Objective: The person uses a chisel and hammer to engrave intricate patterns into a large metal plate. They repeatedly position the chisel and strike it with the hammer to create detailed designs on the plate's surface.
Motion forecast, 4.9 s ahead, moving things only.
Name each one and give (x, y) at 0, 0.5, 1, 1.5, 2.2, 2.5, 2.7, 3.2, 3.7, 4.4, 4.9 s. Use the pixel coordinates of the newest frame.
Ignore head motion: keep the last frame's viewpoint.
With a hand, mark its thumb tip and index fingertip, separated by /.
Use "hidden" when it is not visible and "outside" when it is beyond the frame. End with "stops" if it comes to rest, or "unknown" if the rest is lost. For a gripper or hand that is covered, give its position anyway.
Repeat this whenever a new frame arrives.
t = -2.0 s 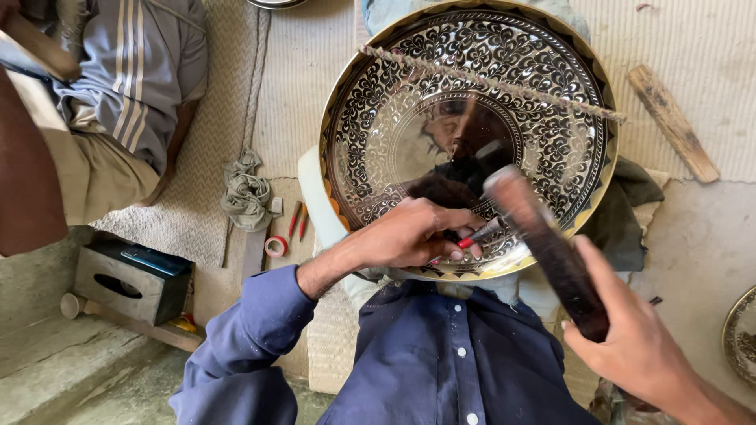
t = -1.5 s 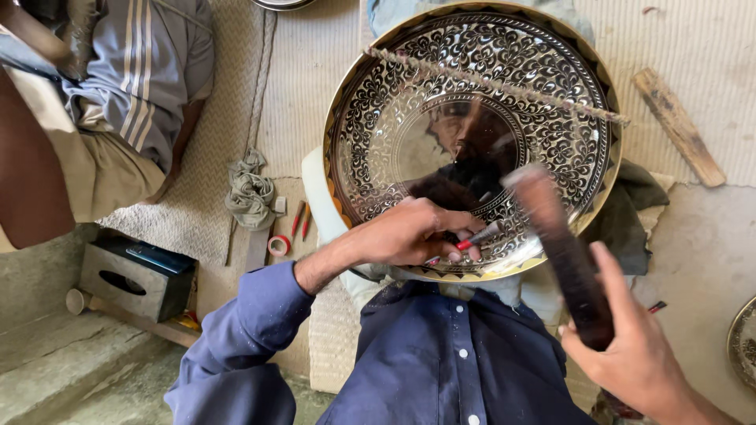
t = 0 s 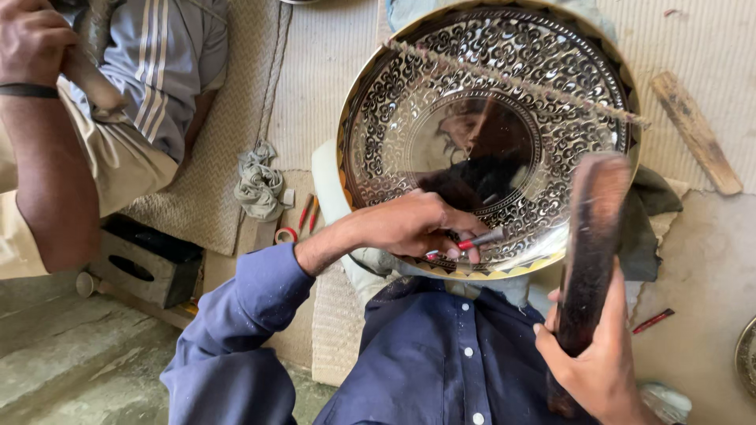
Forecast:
red-banded metal chisel: (475, 241) (474, 242) (470, 245) (467, 246) (462, 244) (459, 243) (459, 243) (457, 240) (454, 238) (451, 235) (329, 77)
dark wooden mallet: (588, 266) (590, 267) (558, 272) (553, 273) (556, 274) (518, 276) (531, 277) (522, 279) (529, 280) (524, 276) (655, 299)
left hand: (449, 256)/(492, 241) (449, 256)/(482, 247) (447, 257)/(484, 246) (443, 257)/(478, 248) (443, 260)/(472, 244) (443, 261)/(471, 252) (441, 258)/(472, 245) (437, 257)/(461, 249) (437, 254)/(463, 245) (433, 249)/(450, 247) (345, 95)/(349, 55)
right hand: (536, 331)/(584, 256) (533, 329)/(598, 257) (531, 329)/(595, 258) (528, 329)/(589, 263) (520, 333)/(585, 269) (522, 333)/(570, 273) (518, 333)/(573, 269) (520, 335)/(564, 274) (517, 337)/(563, 270) (519, 334)/(563, 265) (587, 301)/(608, 300)

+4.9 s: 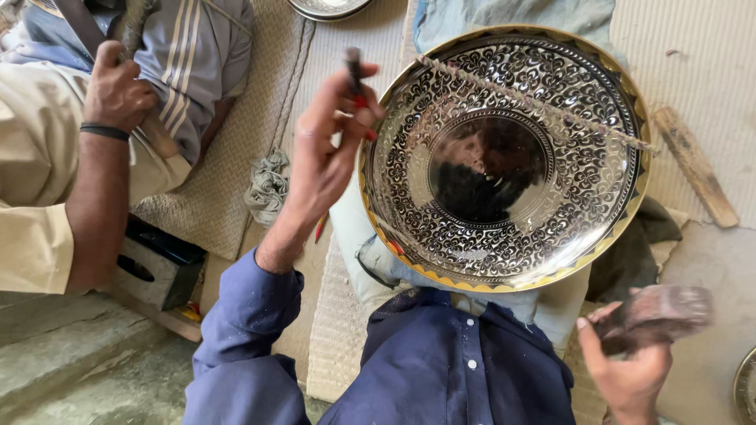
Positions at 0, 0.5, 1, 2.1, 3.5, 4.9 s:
red-banded metal chisel: (358, 90) (364, 110) (388, 241) (380, 170) (524, 227) (538, 228)
dark wooden mallet: (647, 321) (586, 344) (605, 372) (605, 372) (605, 372) outside
large engraved metal plate: (504, 157) (504, 157) (500, 154) (532, 144) (465, 170) (465, 170)
left hand: (370, 108)/(379, 72) (379, 103)/(355, 124) (391, 237)/(396, 238) (386, 168)/(380, 187) (532, 255)/(534, 221) (551, 250)/(536, 196)
right hand: (581, 322)/(602, 322) (618, 335)/(621, 280) outside/(685, 63) (656, 224)/(666, 206) (635, 373)/(607, 333) (742, 254)/outside

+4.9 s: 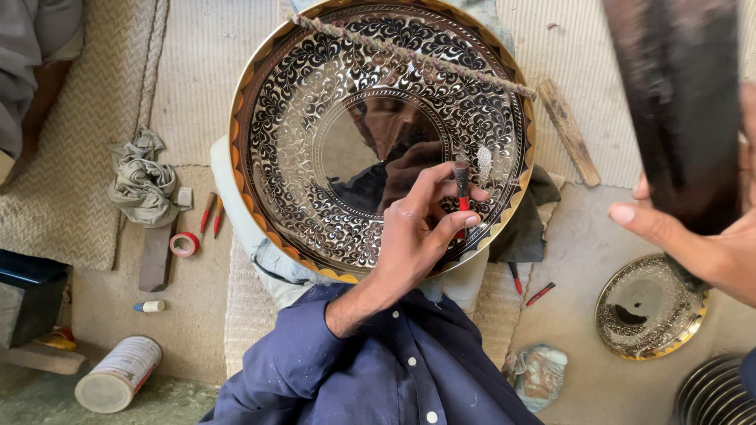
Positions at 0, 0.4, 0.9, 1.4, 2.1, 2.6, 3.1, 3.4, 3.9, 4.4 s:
red-banded metal chisel: (463, 195) (464, 195) (463, 194) (463, 200) (462, 203) (462, 205) stops
dark wooden mallet: (683, 106) (568, 143) (563, 159) (550, 173) (552, 163) (565, 142) (563, 146) (543, 186) (544, 179) (564, 163)
left hand: (475, 215)/(460, 162) (475, 216)/(460, 166) (469, 218)/(459, 167) (471, 220)/(454, 173) (468, 224)/(460, 176) (465, 227)/(457, 183) (466, 229)/(459, 183) (464, 226)/(461, 180) (464, 229)/(464, 182) (459, 234)/(460, 190)
right hand: (623, 208)/(683, 109) (647, 192)/(591, 107) (648, 198)/(586, 117) (644, 210)/(573, 140) (631, 211)/(574, 133) (628, 215)/(585, 122) (617, 224)/(575, 132) (624, 228)/(573, 143) (617, 229)/(568, 150) (608, 241)/(584, 147)

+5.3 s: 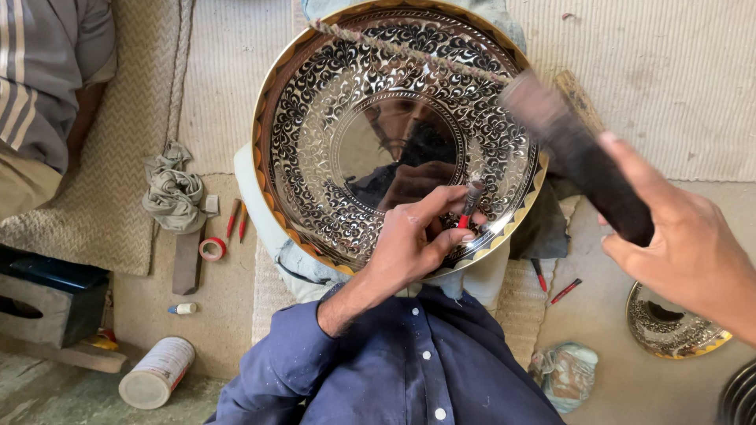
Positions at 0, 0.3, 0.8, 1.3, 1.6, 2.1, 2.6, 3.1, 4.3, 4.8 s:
red-banded metal chisel: (468, 213) (468, 213) (467, 216) (461, 216) (461, 214) (459, 214) (456, 219) (452, 220) (446, 219) (446, 220)
dark wooden mallet: (579, 159) (558, 184) (548, 198) (554, 186) (573, 161) (551, 183) (538, 204) (543, 194) (556, 185) (568, 190)
left hand: (465, 237)/(467, 191) (463, 233)/(474, 185) (465, 235)/(470, 190) (459, 237)/(469, 190) (458, 236)/(470, 191) (458, 236)/(468, 190) (452, 240)/(459, 198) (453, 239)/(462, 192) (444, 240)/(459, 194) (438, 243)/(453, 199)
right hand: (614, 241)/(594, 145) (613, 240)/(593, 146) (621, 244)/(575, 171) (612, 243)/(579, 161) (596, 240)/(576, 149) (596, 244)/(579, 152) (607, 252)/(569, 176) (595, 250)/(568, 168) (565, 261)/(581, 163) (562, 263)/(574, 172)

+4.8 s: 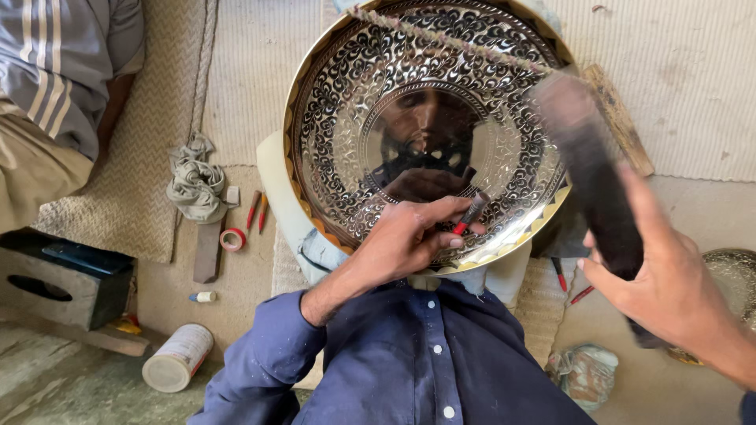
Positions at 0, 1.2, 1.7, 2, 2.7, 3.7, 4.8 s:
red-banded metal chisel: (467, 220) (444, 205) (450, 216) (449, 214) (455, 219) (455, 221) (451, 225)
dark wooden mallet: (598, 191) (624, 274) (563, 256) (593, 246) (552, 214) (565, 208) (516, 233)
left hand: (458, 243)/(475, 199) (445, 230)/(447, 183) (448, 241)/(459, 191) (450, 240)/(454, 190) (449, 242)/(464, 196) (447, 243)/(462, 200) (441, 243)/(467, 200)
right hand: (589, 268)/(606, 172) (530, 261)/(548, 254) (532, 320)/(568, 252) (553, 305)/(606, 233) (557, 276)/(576, 191) (559, 279)/(575, 192) (536, 292)/(558, 208)

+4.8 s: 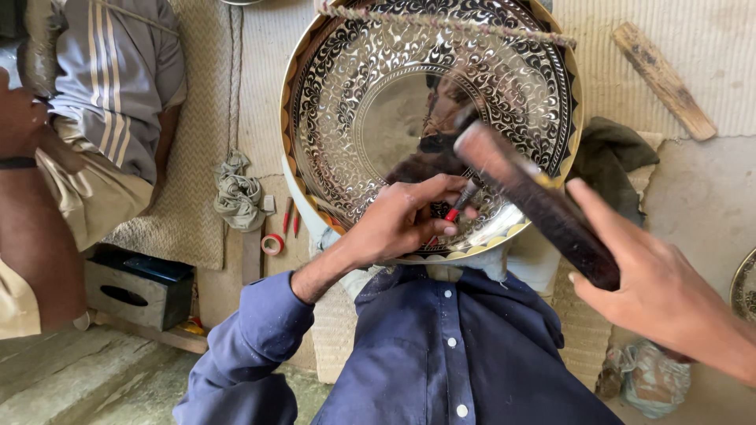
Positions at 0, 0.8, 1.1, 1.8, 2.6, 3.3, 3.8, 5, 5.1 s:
red-banded metal chisel: (458, 207) (457, 210) (458, 207) (452, 209) (450, 216) (446, 218) stops
dark wooden mallet: (545, 211) (578, 196) (574, 197) (580, 201) (530, 233) (526, 239) (527, 242) (534, 248) (561, 231)
left hand: (451, 226)/(471, 178) (447, 231)/(468, 189) (440, 227)/(467, 190) (441, 228)/(471, 192) (438, 234)/(468, 202) (438, 235)/(465, 199) (432, 236)/(462, 205) (423, 243)/(458, 217) (420, 238)/(455, 214)
right hand: (574, 276)/(591, 177) (570, 268)/(604, 165) (563, 279)/(583, 179) (557, 287)/(580, 192) (547, 299)/(584, 210) (543, 304)/(569, 220) (540, 305)/(567, 223) (515, 309)/(562, 230) (511, 308)/(560, 241)

